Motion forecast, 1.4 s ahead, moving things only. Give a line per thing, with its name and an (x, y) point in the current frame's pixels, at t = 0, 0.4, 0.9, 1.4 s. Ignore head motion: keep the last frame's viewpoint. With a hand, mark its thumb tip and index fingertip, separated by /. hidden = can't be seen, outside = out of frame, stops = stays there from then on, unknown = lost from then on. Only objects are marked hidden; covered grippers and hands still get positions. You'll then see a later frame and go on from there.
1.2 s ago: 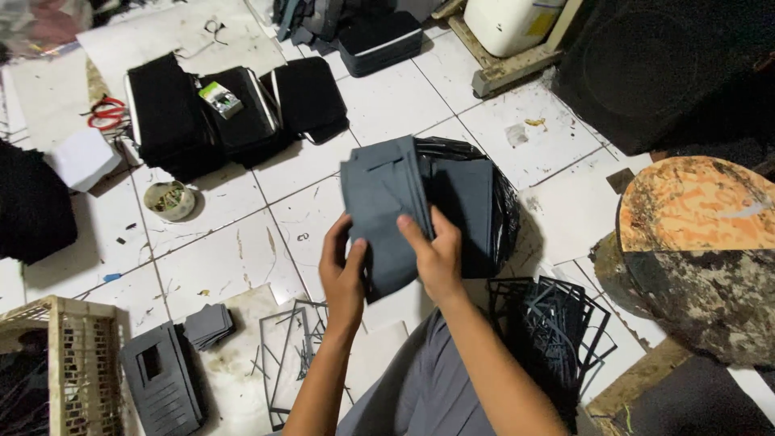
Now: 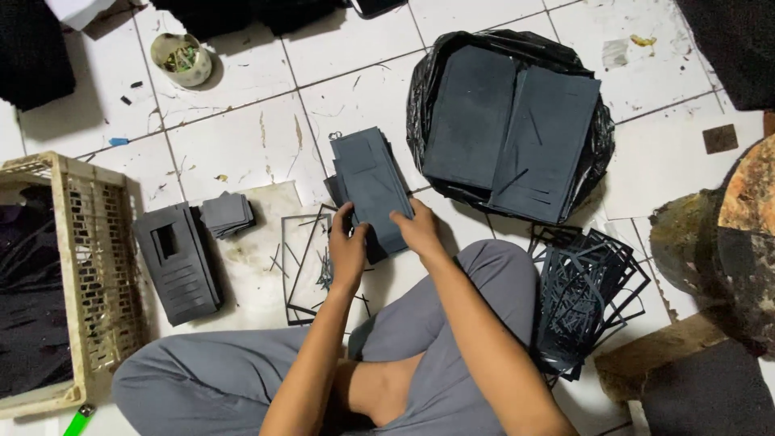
stack of dark gray sheets: (372, 191) (380, 170) (380, 179) (383, 179)
left hand: (364, 224)/(349, 202) (413, 212)/(401, 184) (348, 230)/(348, 218) (363, 217)/(357, 203)
right hand: (391, 215)/(397, 209) (411, 186)/(414, 192) (417, 181)/(416, 183) (419, 177)/(410, 181)

